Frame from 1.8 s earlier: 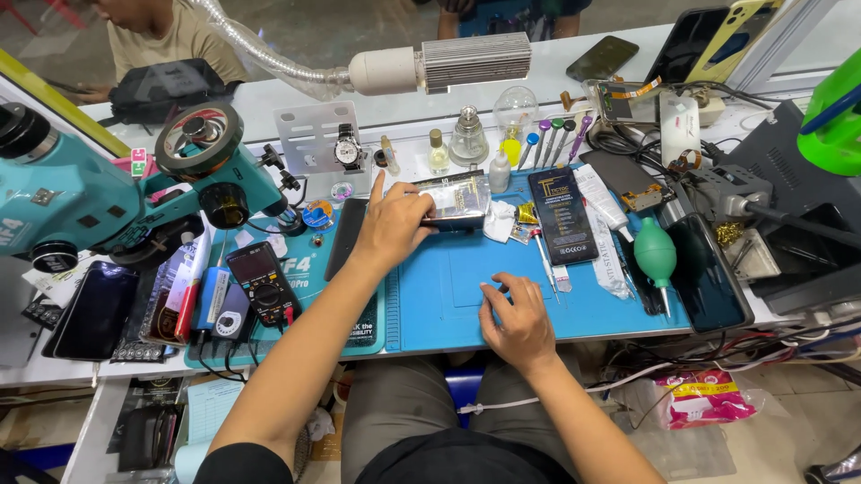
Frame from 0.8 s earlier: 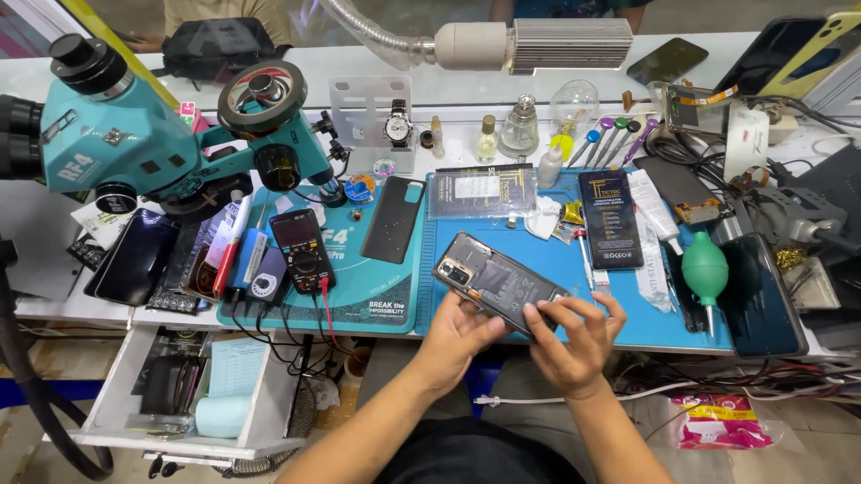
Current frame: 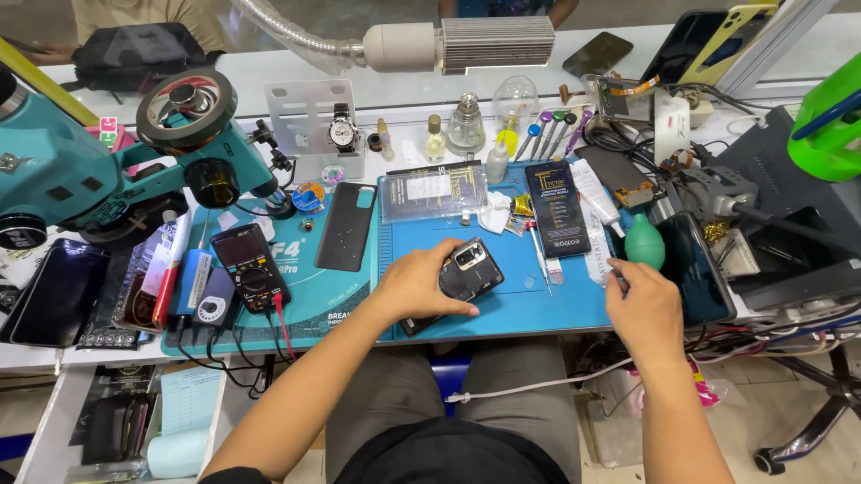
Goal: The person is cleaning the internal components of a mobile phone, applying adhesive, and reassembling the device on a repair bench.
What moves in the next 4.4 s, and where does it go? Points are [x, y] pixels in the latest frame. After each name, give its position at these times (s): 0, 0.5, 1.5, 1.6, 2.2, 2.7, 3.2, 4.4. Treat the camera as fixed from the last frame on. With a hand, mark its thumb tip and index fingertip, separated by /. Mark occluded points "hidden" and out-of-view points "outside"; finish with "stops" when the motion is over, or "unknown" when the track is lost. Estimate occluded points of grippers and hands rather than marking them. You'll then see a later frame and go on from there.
red-capped precision screwdriver: [540, 255] [538, 244] [535, 263] [533, 262] [514, 263] [515, 271] [518, 267] [515, 283]
left hand: [477, 312]/[463, 247] [471, 319]/[476, 256] [446, 319]/[446, 254] [446, 319]/[446, 254] [451, 322]/[450, 262] [337, 250]/[378, 223] [358, 245]/[394, 232] [392, 249]/[406, 241]
right hand: [609, 277]/[607, 266] [545, 268]/[545, 263] [530, 274]/[555, 233] [528, 274]/[551, 233] [507, 273]/[503, 244] [523, 260]/[519, 243] [524, 267]/[527, 236] [513, 289]/[511, 265]

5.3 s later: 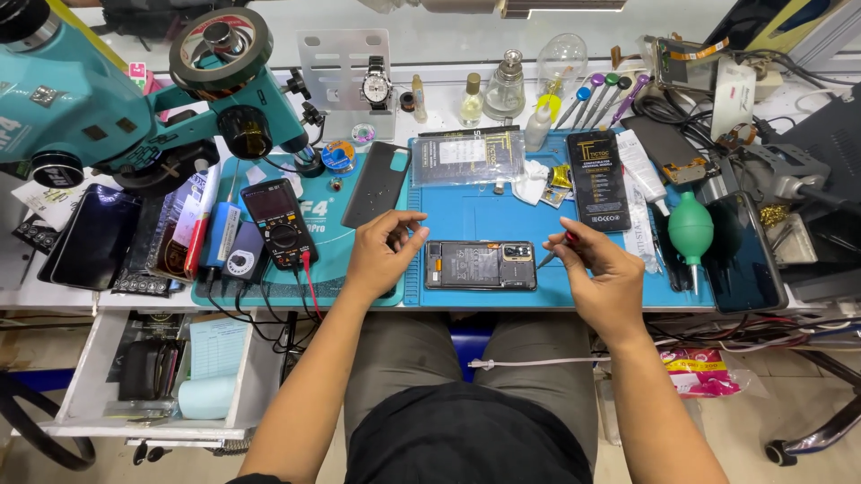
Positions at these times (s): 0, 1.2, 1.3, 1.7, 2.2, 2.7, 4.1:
red-capped precision screwdriver: [556, 251] [431, 251] [432, 249] [431, 252] [421, 251] [400, 262] hidden
left hand: [424, 230]/[423, 218] [412, 224]/[415, 212] [411, 224]/[414, 212] [411, 224]/[414, 212] [411, 224]/[413, 212] [406, 258]/[413, 240] [426, 268]/[407, 204]
right hand: [556, 247]/[560, 222] [435, 246]/[422, 229] [433, 250]/[420, 232] [428, 258]/[417, 240] [424, 259]/[414, 237] [416, 273]/[398, 259] [408, 275]/[401, 261]

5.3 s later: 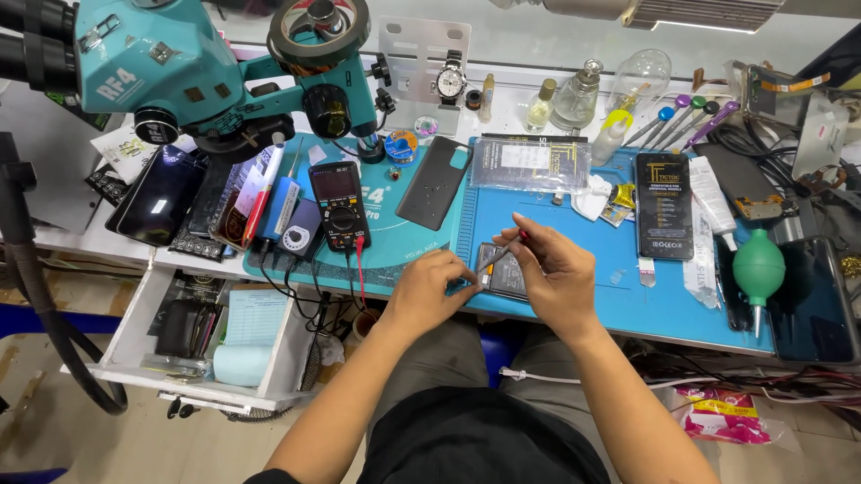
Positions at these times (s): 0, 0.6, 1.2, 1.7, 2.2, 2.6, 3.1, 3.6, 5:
red-capped precision screwdriver: [500, 251] [508, 234] [499, 231] [492, 229] [490, 227] [492, 223] [493, 230] [489, 231] [506, 224]
left hand: [474, 289]/[474, 280] [473, 260]/[470, 258] [461, 198]/[456, 197] [444, 203]/[448, 196] [475, 249]/[476, 246] [475, 250]/[478, 247] [477, 246]/[477, 244] [476, 247]/[477, 247] [481, 244]/[482, 239]
right hand: [516, 244]/[515, 218] [522, 228]/[521, 204] [498, 228]/[492, 209] [490, 227]/[481, 207] [486, 219]/[478, 202] [481, 221]/[483, 203] [486, 220]/[488, 203] [486, 216]/[485, 204] [518, 219]/[521, 189]

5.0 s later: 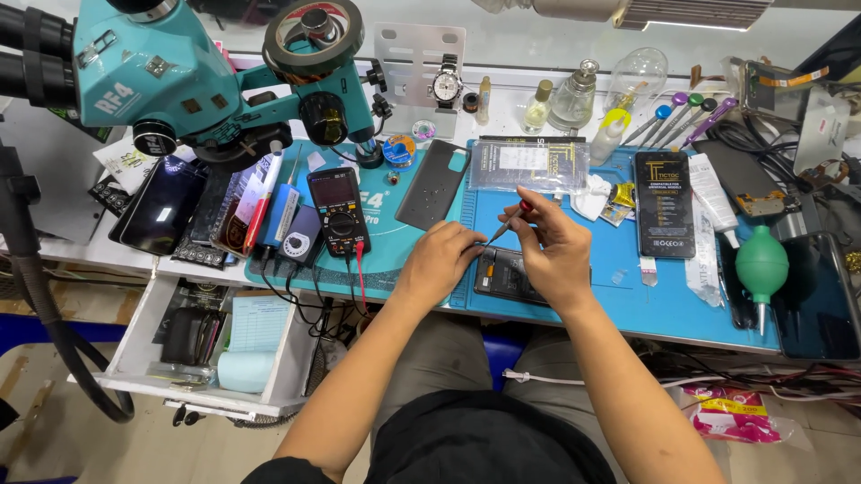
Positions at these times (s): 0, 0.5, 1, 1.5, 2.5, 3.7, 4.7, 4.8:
red-capped precision screwdriver: [504, 226] [506, 245] hidden hidden hidden [492, 245] [497, 242] [502, 243]
left hand: [480, 246]/[482, 241] [480, 244]/[476, 246] [448, 212]/[440, 215] [425, 212]/[422, 208] [483, 259]/[485, 249] [475, 265]/[476, 260] stops
right hand: [516, 220]/[519, 190] [510, 245]/[511, 219] [498, 242]/[495, 227] [480, 251]/[471, 247] [484, 239]/[483, 226] [495, 236]/[487, 219] [503, 239]/[507, 214] [510, 239]/[517, 215]

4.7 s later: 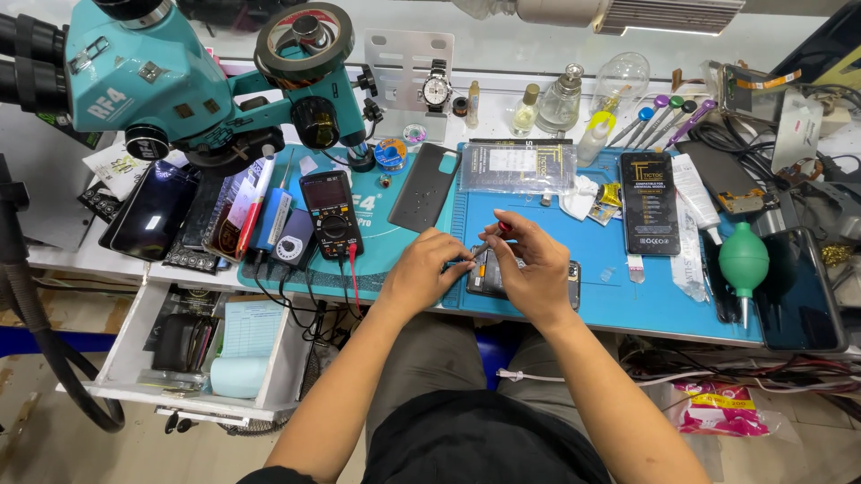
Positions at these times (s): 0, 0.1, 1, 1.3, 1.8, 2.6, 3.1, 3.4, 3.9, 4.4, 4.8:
red-capped precision screwdriver: [488, 241] [493, 241] [487, 248] [480, 248] hidden hidden [476, 260] [481, 258] [489, 256] [798, 336] [680, 309]
left hand: [469, 266]/[470, 260] [470, 264]/[469, 260] [468, 260]/[468, 255] [465, 252]/[468, 248] [436, 231]/[446, 219] [471, 278]/[466, 275] [465, 276]/[466, 270] [467, 281]/[468, 270] [469, 277]/[469, 272] [459, 255]/[461, 248] [410, 217]/[415, 200]
right hand: [494, 237]/[498, 213] [502, 238]/[507, 214] [491, 247]/[494, 222] [482, 252]/[475, 228] [481, 256]/[466, 237] [470, 258]/[466, 246] [474, 253]/[466, 237] [483, 250]/[478, 228] [499, 248]/[506, 219] [805, 326]/outside [682, 322]/[688, 284]

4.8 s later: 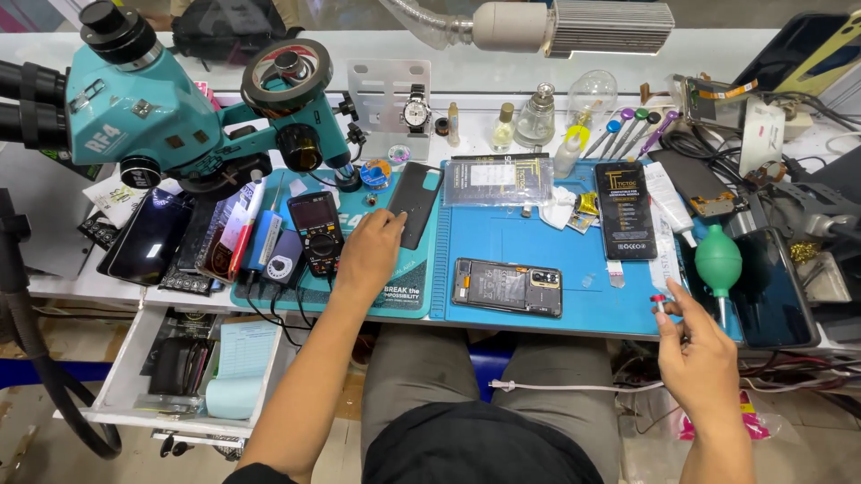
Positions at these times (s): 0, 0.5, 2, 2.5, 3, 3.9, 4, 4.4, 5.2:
red-capped precision screwdriver: [662, 307] [650, 314] [700, 294] [488, 474] hidden hidden hidden hidden hidden
left hand: [399, 230]/[404, 213] [501, 308]/[514, 251] [503, 313]/[508, 262] stops
right hand: [664, 318]/[669, 282] [651, 322]/[648, 288] [704, 313]/[751, 282] outside/[521, 428] [589, 433]/[530, 403] [644, 368]/[607, 320] stops

